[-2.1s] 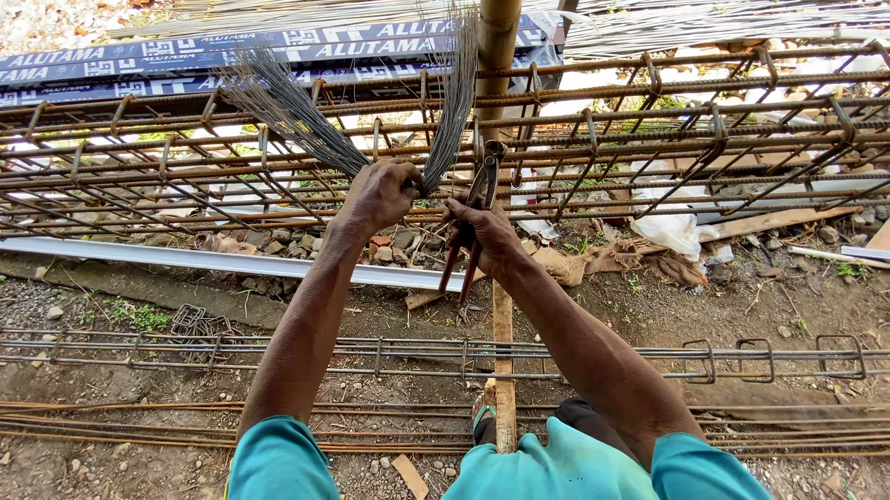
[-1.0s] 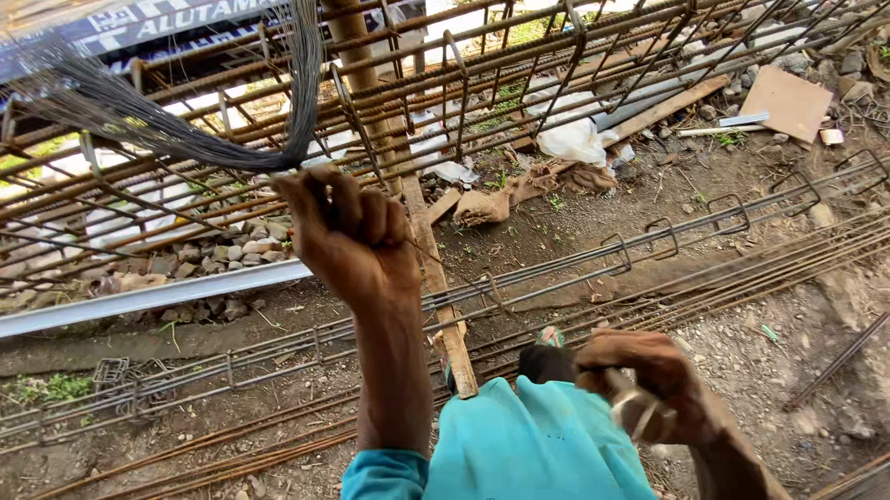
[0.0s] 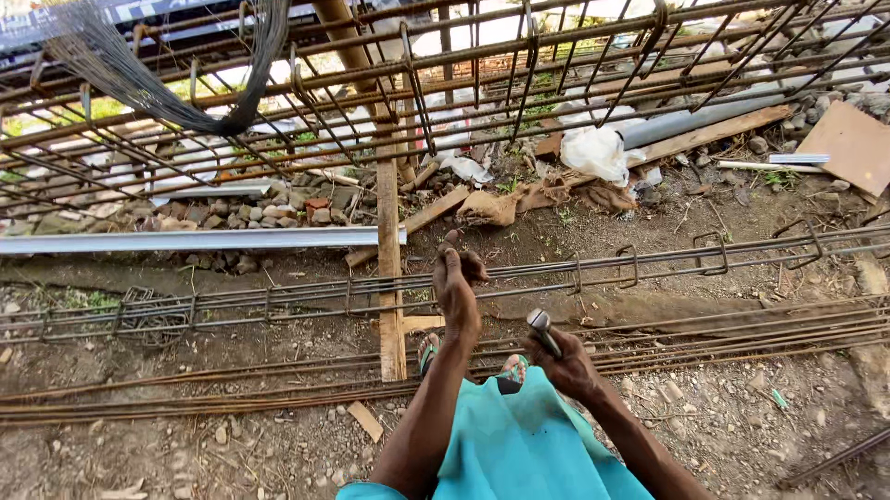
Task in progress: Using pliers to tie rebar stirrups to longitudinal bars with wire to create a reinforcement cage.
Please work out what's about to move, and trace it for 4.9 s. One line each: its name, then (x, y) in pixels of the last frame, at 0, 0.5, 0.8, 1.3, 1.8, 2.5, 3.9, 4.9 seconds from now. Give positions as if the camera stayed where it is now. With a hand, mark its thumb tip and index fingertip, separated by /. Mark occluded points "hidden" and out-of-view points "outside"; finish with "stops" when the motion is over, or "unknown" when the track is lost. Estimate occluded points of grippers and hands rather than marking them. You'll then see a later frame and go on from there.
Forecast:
red-handled steel pliers: (551, 342) (539, 330) (517, 334) (492, 328) (482, 285) (460, 283) (458, 278) (454, 279)
short strand of tie wire: (466, 271) hidden hidden hidden hidden (441, 270) (440, 259) (435, 267)
left hand: (445, 252)/(457, 235) (424, 277)/(430, 268) (433, 281)/(433, 286) (448, 265)/(438, 276) (447, 264)/(428, 272) (442, 252)/(443, 257) (434, 264)/(445, 246) (444, 253)/(441, 259)
right hand: (522, 342)/(525, 353) (522, 334)/(518, 335) (498, 337)/(494, 336) (480, 332)/(482, 326) (470, 294)/(467, 296) (447, 280)/(445, 280) (444, 271)/(444, 271) (440, 274)/(439, 277)

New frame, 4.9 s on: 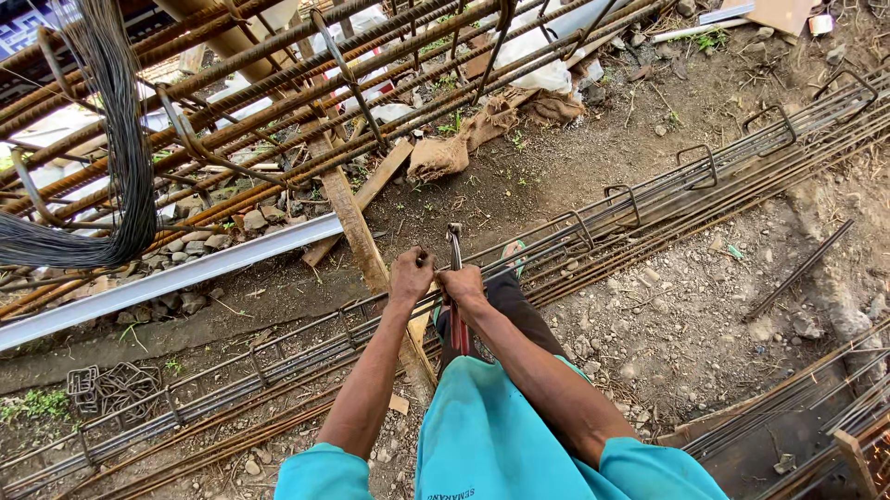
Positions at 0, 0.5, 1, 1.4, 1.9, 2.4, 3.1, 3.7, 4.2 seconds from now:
red-handled steel pliers: (458, 282) (548, 250) (596, 223) (644, 212) (644, 186) (731, 154) (629, 182) (465, 263) (464, 282)
short strand of tie wire: (430, 272) (432, 263) (434, 264) (435, 264) (434, 263) (429, 260) (434, 263) (432, 253) (428, 254)
right hand: (441, 281)/(441, 285) (546, 265)/(541, 249) (583, 231)/(585, 233) (634, 212)/(646, 213) (631, 195)/(638, 197) (712, 160)/(724, 163) (624, 205)/(624, 186) (475, 280)/(465, 274) (448, 281)/(449, 287)

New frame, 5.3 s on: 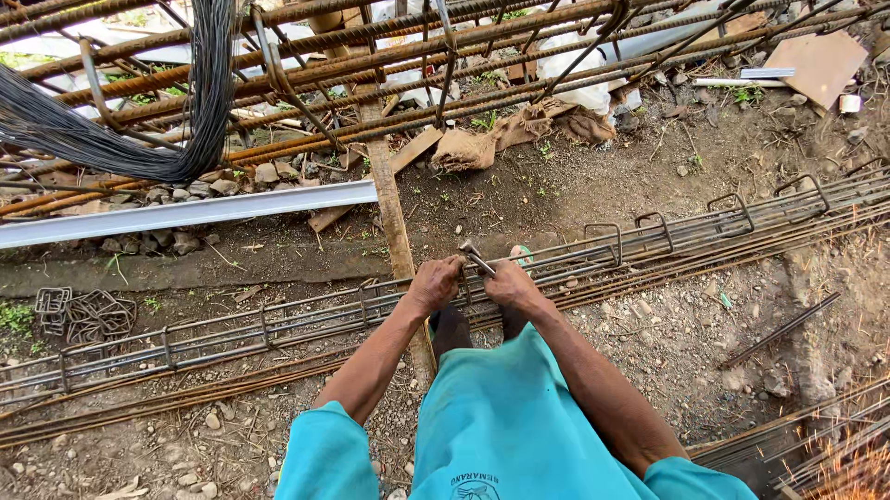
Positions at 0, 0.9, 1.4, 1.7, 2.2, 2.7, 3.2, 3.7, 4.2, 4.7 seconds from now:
red-handled steel pliers: (487, 268) (517, 280) (511, 262) (522, 274) (502, 269) (485, 266) (485, 231) (468, 215) (494, 254) (492, 190)
left hand: (451, 281)/(458, 269) (457, 273)/(461, 265) (459, 270)/(467, 264) (450, 271)/(462, 270) (451, 276)/(447, 278) (458, 264)/(461, 257) (456, 261)/(453, 266) (470, 267)/(462, 268) stops
right hand: (485, 287)/(488, 292) (527, 299)/(529, 298) (518, 281)/(523, 284) (517, 289)/(527, 291) (484, 280)/(495, 287) (477, 284)/(494, 280) (476, 245)/(466, 244) (454, 229)/(454, 229) (500, 269)/(509, 268) (479, 213)/(467, 203)

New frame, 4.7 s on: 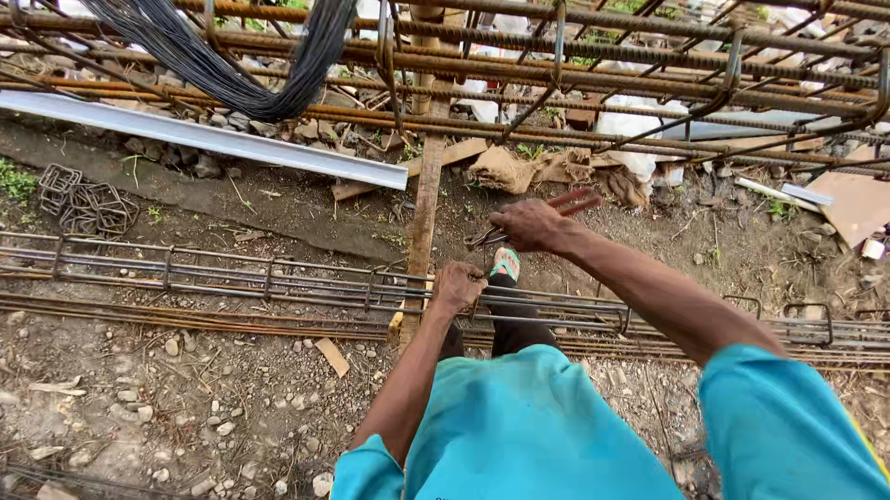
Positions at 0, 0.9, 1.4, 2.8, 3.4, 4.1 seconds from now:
red-handled steel pliers: (531, 219) (553, 253) (540, 234) (528, 236) (532, 246) (540, 236)
short strand of tie wire: (481, 278) (486, 264) (489, 260) hidden hidden hidden
left hand: (482, 279)/(480, 278) (490, 255)/(486, 263) (489, 255)/(490, 252) (529, 255)/(518, 240) (526, 267)/(520, 241) (529, 255)/(526, 235)
right hand: (512, 237)/(503, 224) (560, 263)/(538, 268) (535, 247)/(526, 249) (537, 269)/(517, 226) (532, 262)/(526, 241) (558, 249)/(531, 222)

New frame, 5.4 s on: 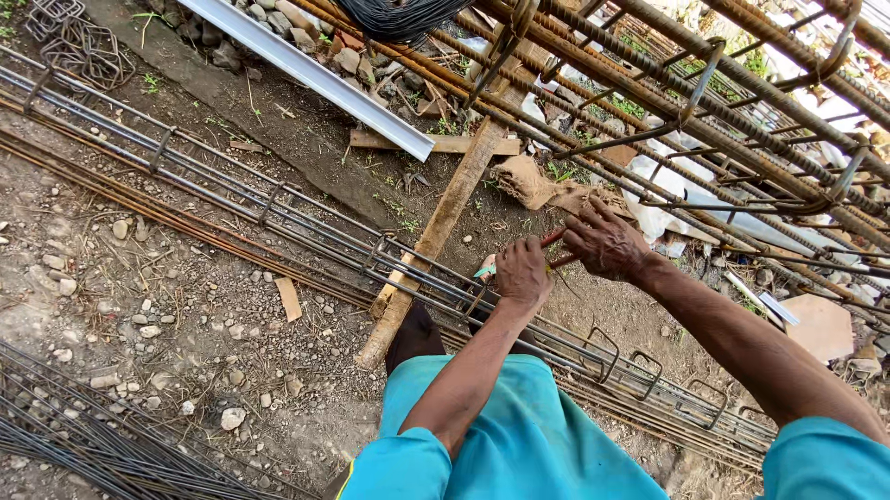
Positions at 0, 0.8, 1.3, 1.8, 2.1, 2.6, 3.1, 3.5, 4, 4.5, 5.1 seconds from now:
red-handled steel pliers: (556, 251) (568, 261) (564, 278) (553, 388) (480, 449) (477, 499) outside outside (515, 481) outside (511, 480)
left hand: (540, 265)/(535, 245) (565, 282)/(558, 241) (562, 273)/(561, 272) (549, 422)/(557, 378) (470, 450)/(492, 438) outside/(462, 495) outside outside/(552, 492) outside/(542, 461) outside (510, 459)/(506, 450)
right hand: (573, 244)/(566, 235) (587, 265)/(568, 236) (588, 287)/(583, 272) (555, 393)/(570, 381) (501, 454)/(503, 438) (482, 495)/(498, 479) outside outside outside (626, 464)/(617, 463) outside

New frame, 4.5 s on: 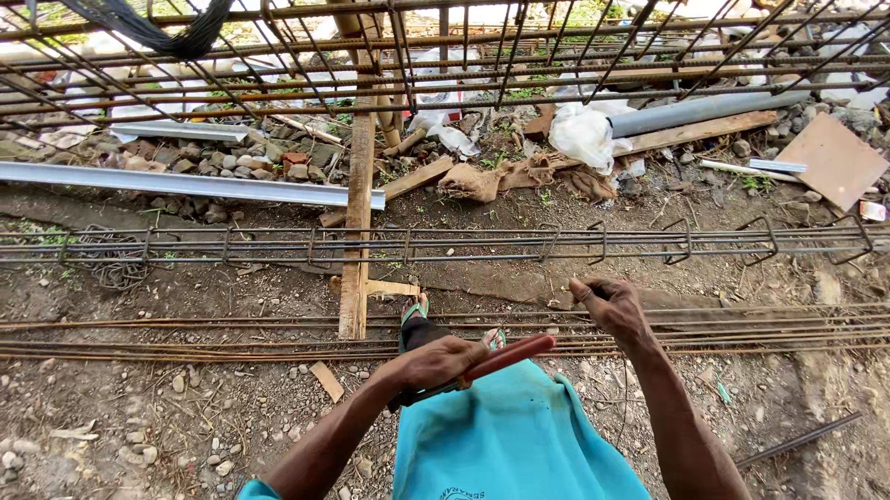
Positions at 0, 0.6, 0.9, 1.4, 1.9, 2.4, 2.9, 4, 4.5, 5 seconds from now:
red-handled steel pliers: (476, 369) (511, 375) (513, 372) (615, 371) (532, 328) (559, 293) (561, 302) (648, 332) (636, 347) (628, 358)
bent bundle of dark tie wire: (184, 44) (184, 44) (184, 44) (184, 44) (184, 44) (184, 44) (163, 20) hidden hidden outside
left hand: (487, 343)/(479, 380) (517, 371)/(511, 365) (515, 333)/(516, 344) (468, 322)/(484, 307) (508, 329)/(500, 322) (334, 129)/(307, 93) (197, 7)/(198, 22) unknown
right hand: (570, 284)/(570, 294) (533, 387)/(525, 374) (509, 385)/(510, 385) (604, 395)/(583, 388) (521, 334)/(521, 339) (532, 288)/(524, 284) (537, 286)/(543, 305) (622, 314)/(609, 310) (616, 341)/(618, 362) (607, 353)/(624, 377)

